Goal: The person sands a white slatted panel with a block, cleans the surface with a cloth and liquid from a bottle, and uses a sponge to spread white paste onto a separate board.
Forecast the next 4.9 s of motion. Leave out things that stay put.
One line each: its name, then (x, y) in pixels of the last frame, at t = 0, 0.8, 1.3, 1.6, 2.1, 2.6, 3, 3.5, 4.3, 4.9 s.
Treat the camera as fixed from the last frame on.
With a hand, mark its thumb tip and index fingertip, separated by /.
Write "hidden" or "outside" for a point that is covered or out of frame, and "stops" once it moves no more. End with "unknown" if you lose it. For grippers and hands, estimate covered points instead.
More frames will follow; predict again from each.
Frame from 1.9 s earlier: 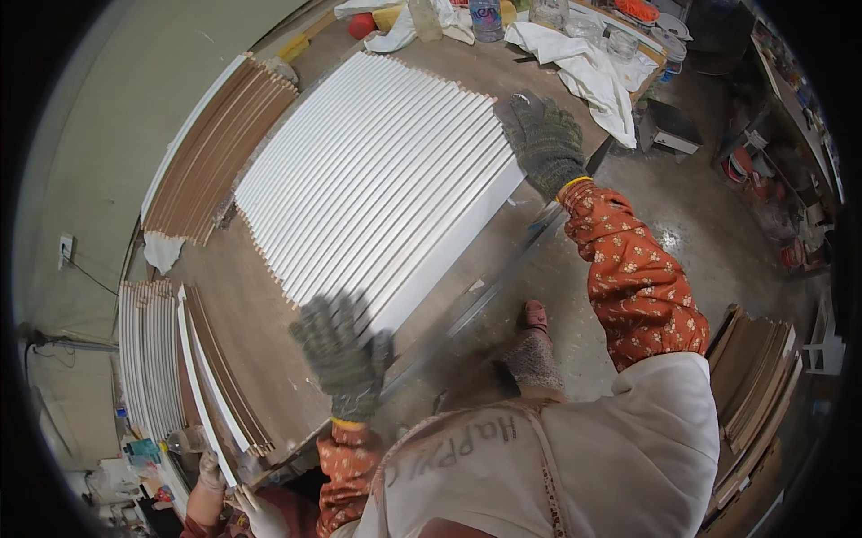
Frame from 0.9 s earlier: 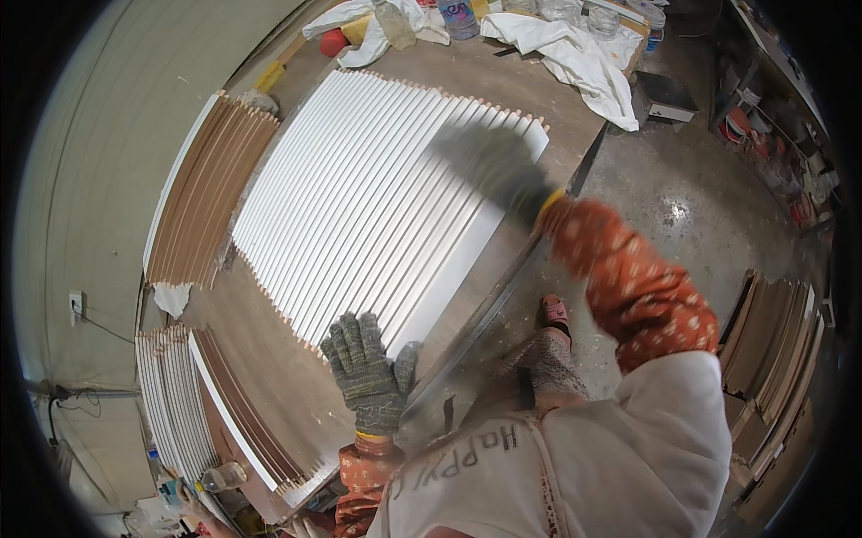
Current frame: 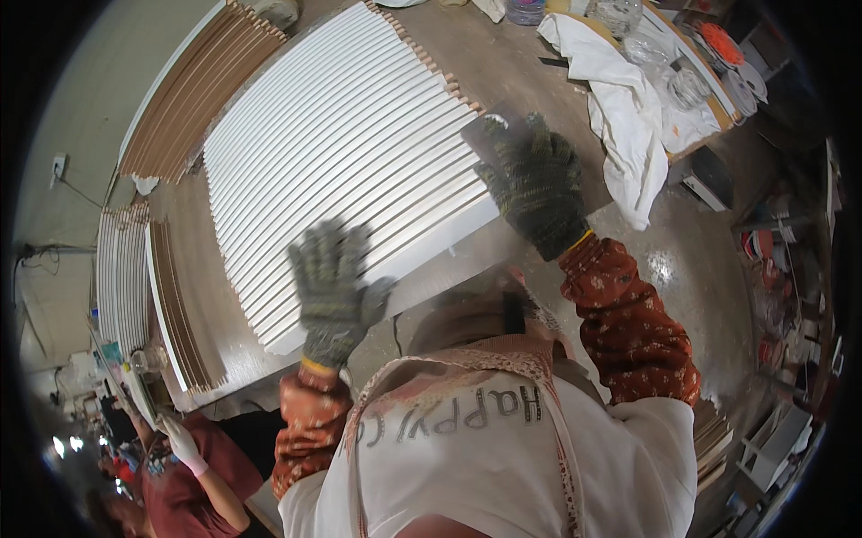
gray sanding block: (498, 134) (478, 136) (455, 156) (453, 149) (390, 188) (380, 221) (368, 225) (217, 222) (223, 217) (241, 191)
left hand: (388, 276)/(354, 226) (415, 275)/(372, 218) (417, 280)/(374, 221) (418, 274)/(371, 219) (414, 262)/(353, 211) (402, 248)/(350, 210) (387, 248)/(348, 206) (229, 244)/(226, 218) (233, 239)/(228, 213) (251, 218)/(246, 189)
right hand: (484, 170)/(485, 129) (494, 156)/(462, 126) (475, 175)/(441, 152) (475, 164)/(441, 143) (427, 222)/(382, 173) (421, 235)/(382, 200) (437, 212)/(407, 179) (435, 228)/(403, 188) (453, 250)/(409, 189) (447, 258)/(406, 187)

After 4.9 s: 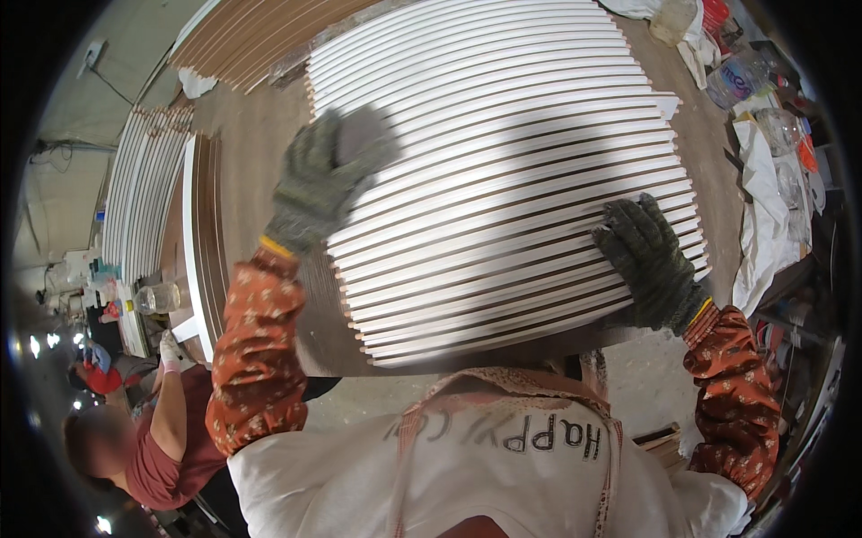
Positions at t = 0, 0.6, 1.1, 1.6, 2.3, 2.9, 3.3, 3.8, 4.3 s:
gray sanding block: (364, 139) (290, 165) (293, 180) (291, 190) (318, 171) (312, 180) (358, 147) (336, 150) (427, 103)
left hand: (366, 177)/(374, 140) (303, 197)/(296, 159) (297, 213)/(291, 174) (306, 223)/(293, 186) (314, 206)/(328, 175) (318, 214)/(322, 178) (367, 191)/(371, 148) (352, 187)/(341, 146) (447, 143)/(432, 101)
right hand: (603, 312)/(600, 231) (599, 297)/(593, 231) (632, 103)/(644, 43) (623, 113)/(638, 73) (482, 139)/(471, 67) (475, 134)/(468, 65) (476, 134)/(466, 65) (481, 132)/(468, 64) (492, 117)/(476, 59)

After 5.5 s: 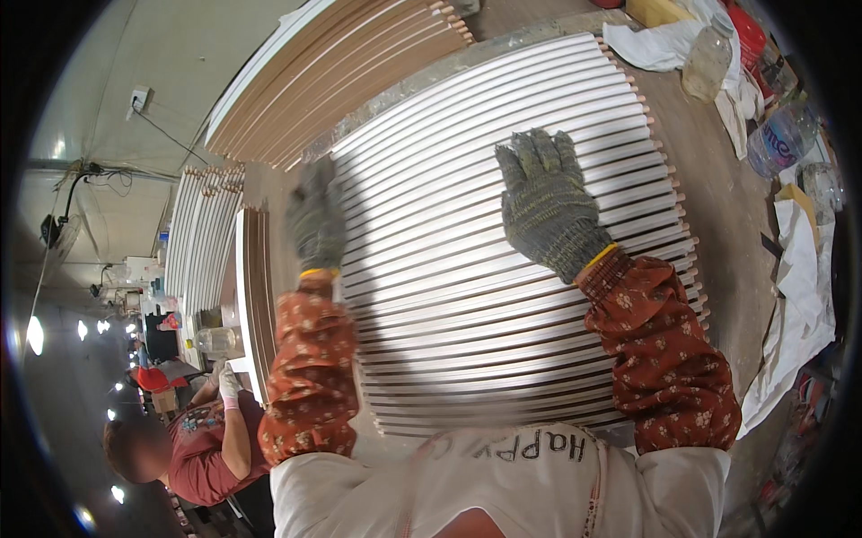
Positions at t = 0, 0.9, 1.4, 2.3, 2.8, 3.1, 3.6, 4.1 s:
gray sanding block: (317, 182) (309, 188) (299, 259) (313, 366) (473, 423) (711, 238) (749, 234) (749, 234)
white cloth: (795, 303) (795, 303) (795, 303) (795, 303) (795, 303) (795, 303) (785, 277) (816, 292)
left hand: (334, 183)/(317, 163) (313, 183)/(310, 175) (313, 266)/(290, 240) (326, 376)/(291, 363) (482, 438)/(426, 417) (421, 412)/(376, 369) (405, 385)/(380, 347) (358, 351)/(363, 322)
right hand: (508, 189)/(506, 145) (507, 199)/(506, 151) (509, 191)/(506, 149) (520, 171)/(510, 132) (479, 451)/(447, 374) (667, 334)/(745, 270) (774, 306)/(813, 294) (769, 357)/(808, 339)

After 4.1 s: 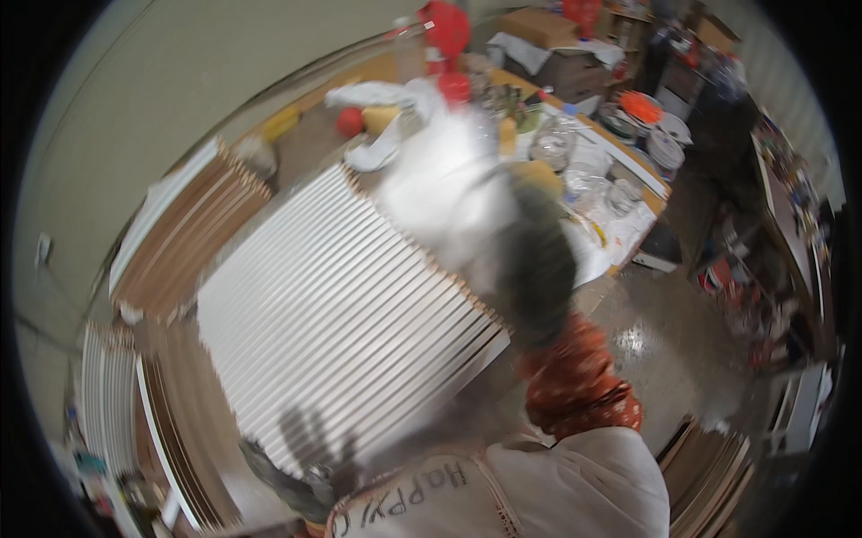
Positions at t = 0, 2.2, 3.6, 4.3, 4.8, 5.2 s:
white cloth: (447, 188) (181, 379) (179, 318) (210, 314) (255, 308) (442, 60)
left hand: (254, 449)/(251, 429) (173, 382)/(180, 368) (189, 307)/(185, 308) (164, 348)/(152, 333) (275, 330)/(241, 272) (260, 417)/(225, 387)
right hand: (473, 249)/(479, 212) (364, 227)/(378, 188) (292, 219)/(295, 195) (286, 223)/(289, 194) (257, 313)/(242, 284) (408, 136)/(410, 96)

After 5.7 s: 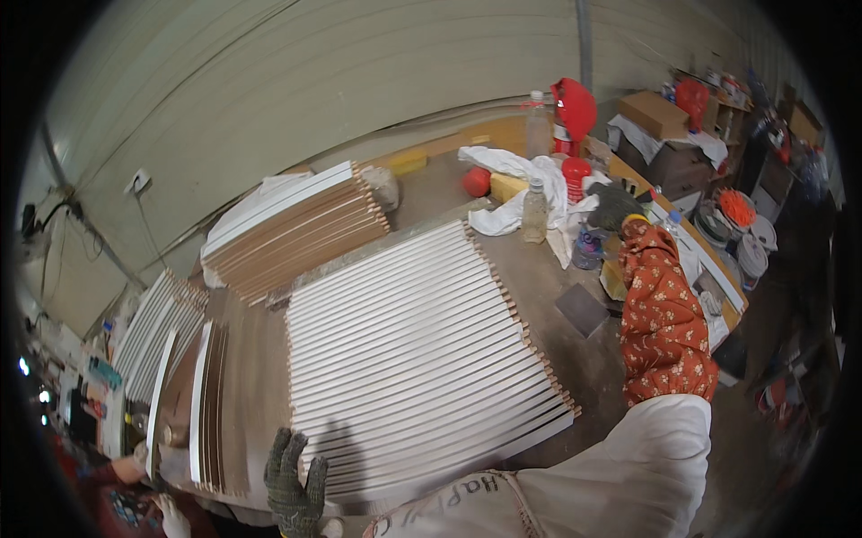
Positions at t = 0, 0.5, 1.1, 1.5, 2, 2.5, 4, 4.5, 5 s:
white cloth: (587, 210) (552, 185) (539, 348) (539, 376) (522, 399) (523, 401) (530, 378) (530, 377) (542, 377)
plastic bottle with blue and purple label: (590, 245) (511, 233) (438, 390) (456, 388) (475, 374) (478, 367) (457, 337) (460, 354) (462, 334)
left hand: (323, 465)/(303, 442) (374, 424)/(354, 390) (391, 411)/(390, 370) (410, 391)/(422, 357) (470, 379)/(494, 352) (466, 375)/(495, 349) (401, 321)/(467, 292) (392, 342)/(472, 313) (417, 311)/(469, 286)
right hand: (593, 214)/(593, 188) (551, 225)/(546, 200) (554, 368)/(545, 352) (544, 408)/(547, 377) (530, 412)/(518, 383) (540, 417)/(508, 386) (535, 400)/(540, 364) (550, 378)/(532, 359) (557, 376)/(533, 363)

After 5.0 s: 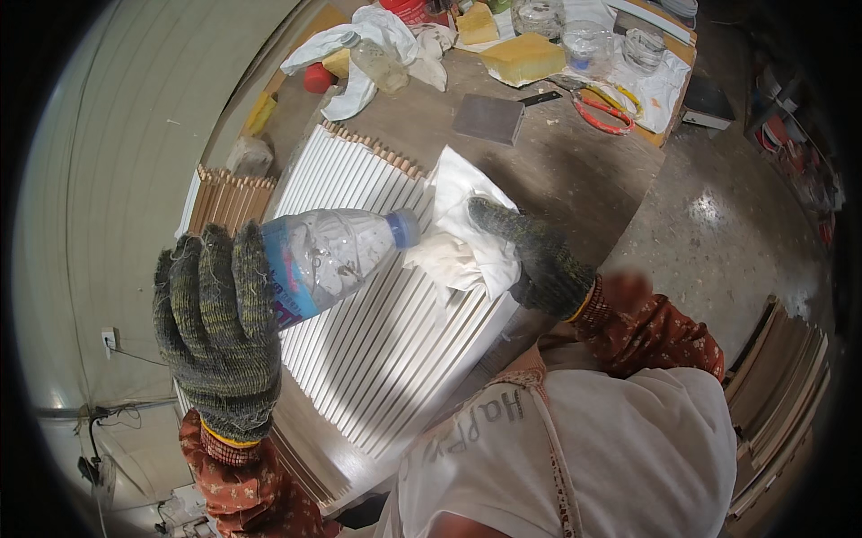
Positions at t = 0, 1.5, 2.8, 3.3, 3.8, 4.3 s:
white cloth: (465, 231) (453, 245) (439, 281) (443, 283) (444, 297) (447, 299)
plastic bottle with blue and purple label: (317, 261) (316, 271) (341, 314) (358, 310) (371, 311) (369, 308)
left hand: (253, 280)/(246, 231) (250, 286)/(237, 235) (289, 323)/(299, 278) (303, 316)/(312, 273) (315, 310)/(331, 271) (329, 312)/(344, 274)
right hand: (479, 222)/(447, 220) (477, 240)/(460, 203) (441, 264)/(416, 265) (444, 279)/(421, 258) (446, 298)/(403, 266) (456, 307)/(410, 264)

